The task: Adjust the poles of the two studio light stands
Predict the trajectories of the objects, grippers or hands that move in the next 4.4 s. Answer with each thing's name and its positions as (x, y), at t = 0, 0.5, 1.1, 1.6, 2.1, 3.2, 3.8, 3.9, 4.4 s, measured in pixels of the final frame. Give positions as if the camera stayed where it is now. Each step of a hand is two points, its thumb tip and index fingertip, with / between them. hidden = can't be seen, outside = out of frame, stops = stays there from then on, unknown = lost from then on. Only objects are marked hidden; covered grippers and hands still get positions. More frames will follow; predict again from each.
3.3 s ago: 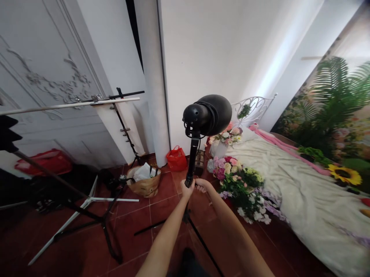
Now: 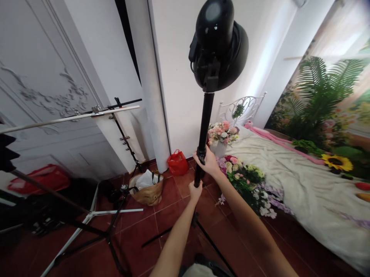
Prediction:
right hand: (193, 156)/(197, 151) (211, 189)/(208, 181) (205, 187)/(202, 183) (202, 182)/(203, 180) (203, 182)/(202, 183) (204, 181)/(203, 186) (204, 187)/(204, 192) (205, 193)/(205, 195) (223, 237)/(221, 236)

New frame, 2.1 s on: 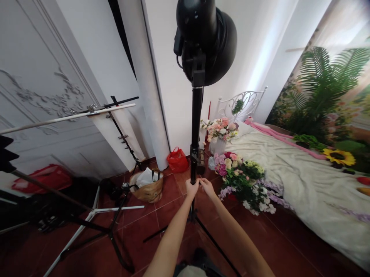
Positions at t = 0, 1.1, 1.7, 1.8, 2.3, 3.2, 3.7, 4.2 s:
light stand with round black lamp: (195, 149) (195, 150) (196, 149) (196, 150) (194, 150) outside hidden hidden
right hand: (200, 180)/(199, 180) (200, 178)/(200, 183) (200, 184)/(201, 189) (201, 190)/(201, 192) (218, 233)/(217, 231) unknown

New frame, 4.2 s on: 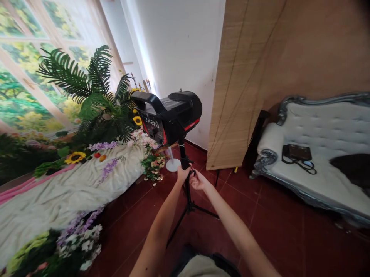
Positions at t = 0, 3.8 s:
light stand with black and red ZHEYU light: (184, 158) (183, 144)
right hand: (194, 170)/(194, 175) (176, 151)/(179, 150)

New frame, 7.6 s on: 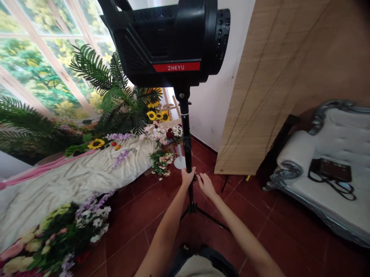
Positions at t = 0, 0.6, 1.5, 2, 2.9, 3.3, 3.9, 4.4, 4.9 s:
light stand with black and red ZHEYU light: (187, 143) (186, 143) (186, 187) hidden hidden hidden hidden hidden hidden
right hand: (198, 177)/(197, 179) (200, 177)/(197, 178) (177, 222)/(182, 211) outside unknown

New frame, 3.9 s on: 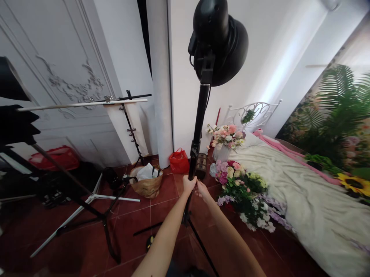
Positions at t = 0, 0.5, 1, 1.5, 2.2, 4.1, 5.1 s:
light stand with round black lamp: (195, 149) (195, 147) (194, 149) (195, 149) (195, 149) (200, 139) (194, 158)
right hand: (196, 179)/(196, 185) (198, 184)/(196, 182) (198, 186)/(197, 181) (200, 184)/(196, 183) (198, 185)/(195, 178) (190, 146)/(194, 142) (186, 177)/(188, 174)

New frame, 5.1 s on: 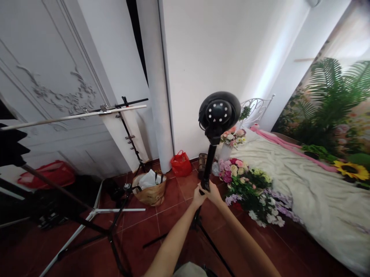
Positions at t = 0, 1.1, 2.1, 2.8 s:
right hand: (200, 186)/(202, 183) (208, 201)/(210, 189) (211, 189)/(209, 187) (207, 183)/(208, 186)

